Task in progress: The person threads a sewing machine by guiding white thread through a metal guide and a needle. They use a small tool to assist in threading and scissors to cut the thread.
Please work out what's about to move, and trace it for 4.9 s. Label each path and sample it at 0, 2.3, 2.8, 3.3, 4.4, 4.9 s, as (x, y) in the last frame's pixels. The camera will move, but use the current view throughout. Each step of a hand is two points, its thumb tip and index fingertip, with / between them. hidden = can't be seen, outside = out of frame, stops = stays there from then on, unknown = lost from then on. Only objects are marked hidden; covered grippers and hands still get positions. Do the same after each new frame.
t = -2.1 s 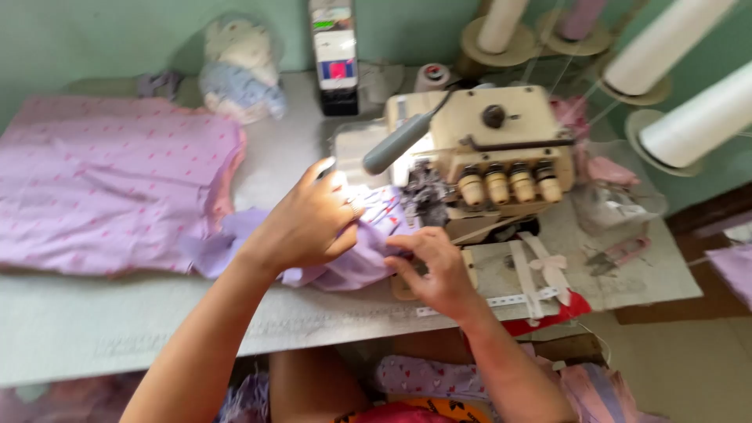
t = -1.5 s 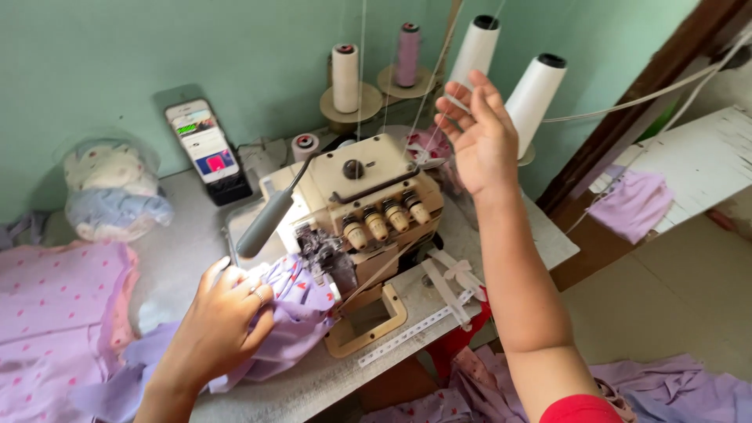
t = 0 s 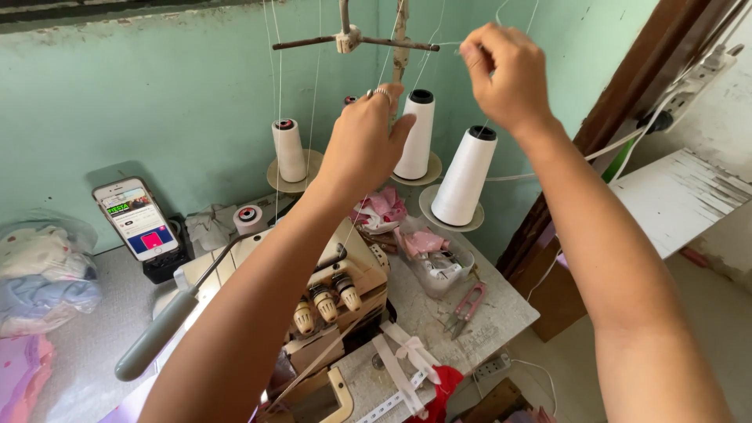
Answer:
white thread: (458, 45) (457, 5) (453, 6) (474, 12) (440, 16) (460, 38)
left hand: (407, 118)/(397, 93) outside/(401, 22) (408, 57)/(428, 22) (414, 9)/(411, 24) (414, 70)/(396, 82) (426, 43)/(423, 43)

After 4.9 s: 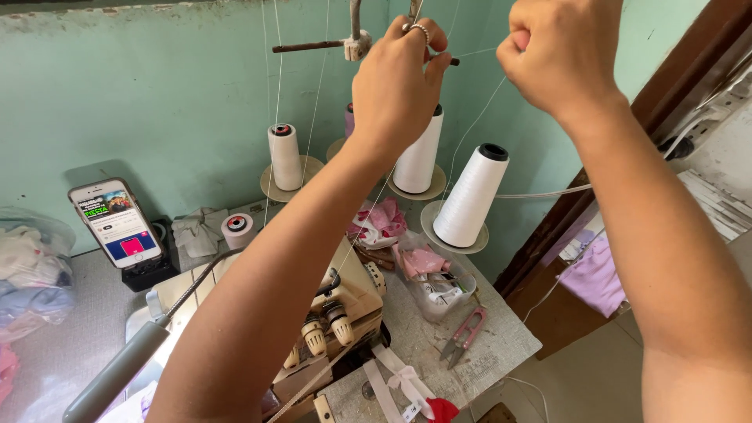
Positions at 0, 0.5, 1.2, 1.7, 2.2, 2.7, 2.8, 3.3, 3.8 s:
white thread: (479, 52) (495, 49) (479, 44) (476, 45) (472, 45) (462, 56) (467, 50) (460, 32) (479, 15)
left hand: (441, 55)/(437, 55) (445, 43)/(446, 51) (427, 35)/(425, 52) (406, 54)/(428, 57) (428, 56)/(430, 62) (417, 37)/(424, 50) (415, 35)/(422, 41) (424, 27)/(427, 34) (406, 55)/(418, 48)
right hand: (535, 43)/(548, 51) (575, 5)/outside (419, 74)/(417, 92) (430, 81)/(426, 89) (432, 71)/(430, 82) outside/(525, 3) outside (427, 58)/(430, 47) (449, 54)/(455, 79)

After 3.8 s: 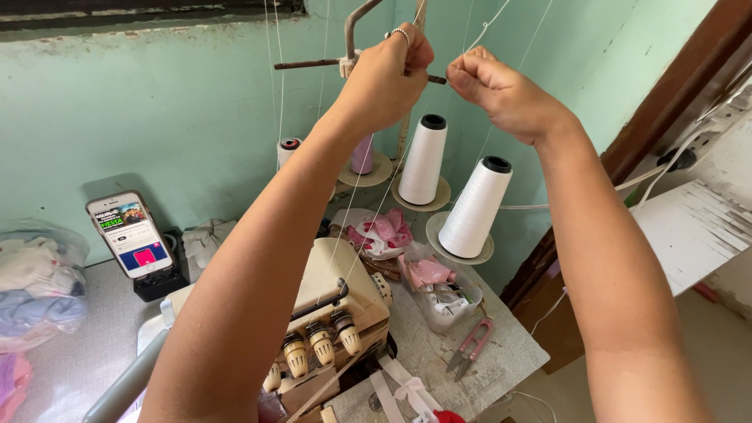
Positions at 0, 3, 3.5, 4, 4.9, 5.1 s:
left hand: (411, 73)/(422, 67) (348, 188)/(355, 184) unknown
right hand: (451, 72)/(457, 95) (481, 353)/(462, 341) (439, 363)/(435, 358) (428, 292)/(443, 295) (461, 271)/(451, 277) (450, 272)/(443, 276)

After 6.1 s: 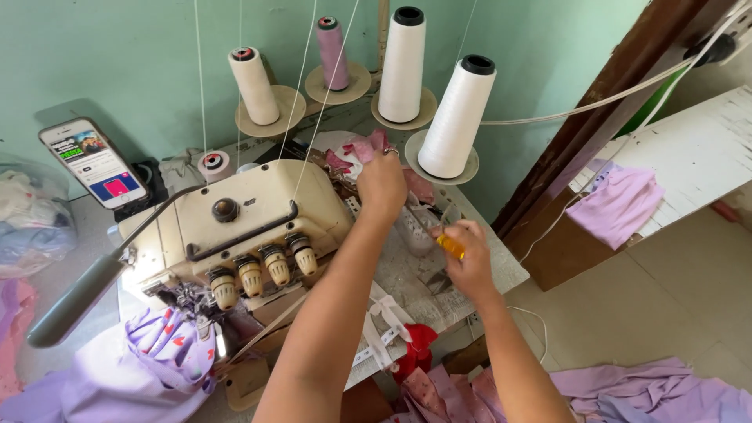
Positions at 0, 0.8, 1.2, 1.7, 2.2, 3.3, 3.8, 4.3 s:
black tweezers with cord: hidden (437, 200) (418, 149) outside (447, 60) outside outside outside
yellow-handled screwdriver: (447, 243) (469, 238) (470, 221) (449, 230) (426, 240) stops
left hand: (389, 175)/(391, 166) (436, 208)/(431, 200) (418, 135)/(409, 136) (462, 3)/outside (454, 16)/(424, 39) outside outside outside
right hand: (439, 238)/(438, 235) (445, 228)/(449, 227) (444, 218)/(446, 216) (425, 226)/(440, 221) (459, 245)/(470, 187) outside outside outside

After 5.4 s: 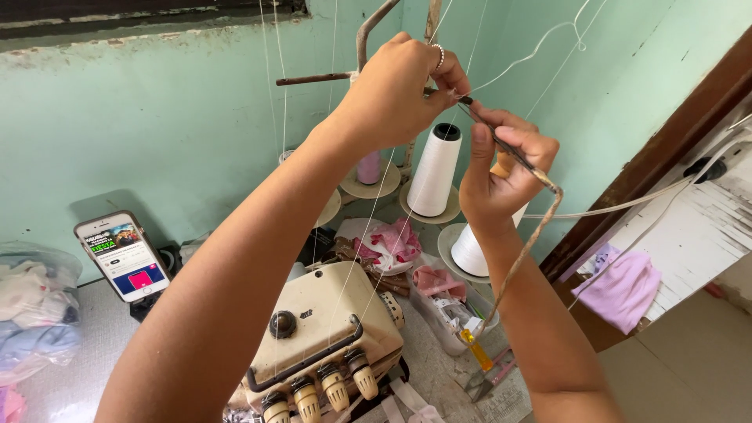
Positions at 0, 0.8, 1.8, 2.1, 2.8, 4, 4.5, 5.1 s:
white thread: (499, 74) (506, 68) (496, 61) (507, 72) (496, 58) (514, 64) (500, 65) (499, 66)
black tweezers with cord: (508, 146) (539, 124) (539, 101) (553, 102) (565, 115) (551, 116) (529, 125) (536, 126)
left hand: (453, 89)/(461, 97) (457, 101)/(460, 92) (432, 106)/(435, 95) (454, 104)/(454, 97) (452, 89)/(441, 91) (460, 89)/(455, 91) (447, 94)/(433, 97) (456, 104)/(452, 94)
right hand: (481, 128)/(503, 138) (510, 107)/(533, 113) (501, 86)/(522, 92) (512, 87)/(534, 94) (525, 100)/(553, 103) (517, 112)/(503, 106) (469, 104)/(468, 101) (468, 105)/(476, 99)

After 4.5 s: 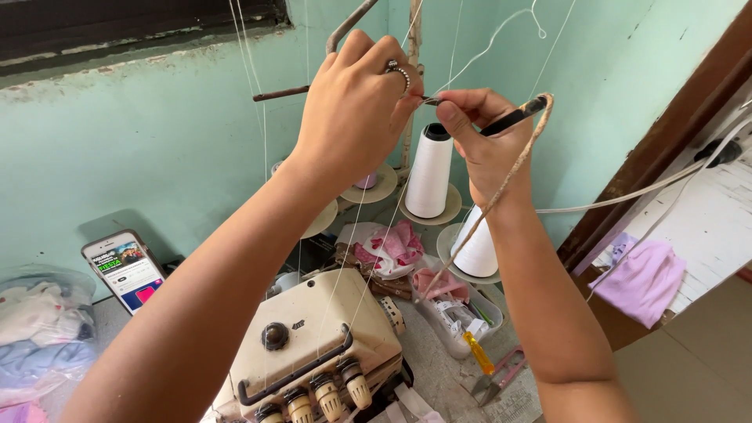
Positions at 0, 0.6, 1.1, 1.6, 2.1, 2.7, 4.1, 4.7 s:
white thread: (470, 62) (469, 63) (490, 52) (490, 57) (474, 73) (454, 77) stops
black tweezers with cord: (505, 121) (511, 122) (506, 101) (522, 103) (520, 125) (481, 130) (477, 147) (517, 166)
left hand: (420, 95)/(406, 99) (428, 106)/(424, 95) (438, 75)/(436, 82) (431, 102)/(436, 94) (431, 100)/(429, 98) (429, 97)/(425, 99) (427, 102)/(439, 99) (421, 103)/(432, 98)
right hand: (441, 104)/(443, 101) (441, 106)/(449, 99) (442, 85)/(447, 96) (463, 88)/(461, 100) (468, 109)/(463, 96) (437, 115)/(428, 130) (439, 117)/(428, 110) (539, 141)/(490, 148)

